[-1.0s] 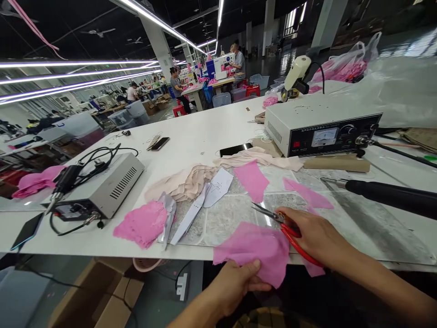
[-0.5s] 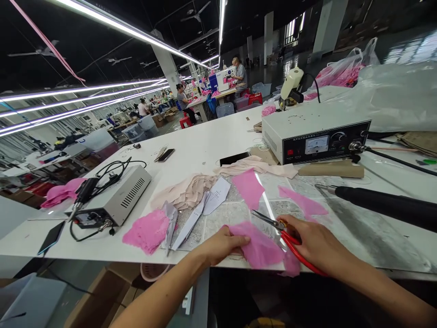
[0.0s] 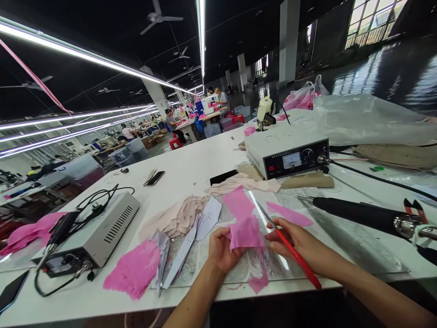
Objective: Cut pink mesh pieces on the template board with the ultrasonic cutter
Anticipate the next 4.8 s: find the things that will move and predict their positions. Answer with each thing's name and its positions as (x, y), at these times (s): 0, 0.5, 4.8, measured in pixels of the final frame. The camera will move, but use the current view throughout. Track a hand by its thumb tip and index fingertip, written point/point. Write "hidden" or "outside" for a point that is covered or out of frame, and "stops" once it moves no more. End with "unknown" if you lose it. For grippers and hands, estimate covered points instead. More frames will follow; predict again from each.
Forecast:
red-handled scissors: (285, 242) (301, 262) hidden
pink mesh fabric piece: (246, 234) (258, 257) (271, 268)
left hand: (232, 230)/(241, 225) (243, 259)/(249, 256) (289, 282)/(299, 283)
right hand: (265, 244)/(267, 230) (282, 271)/(282, 256) unknown

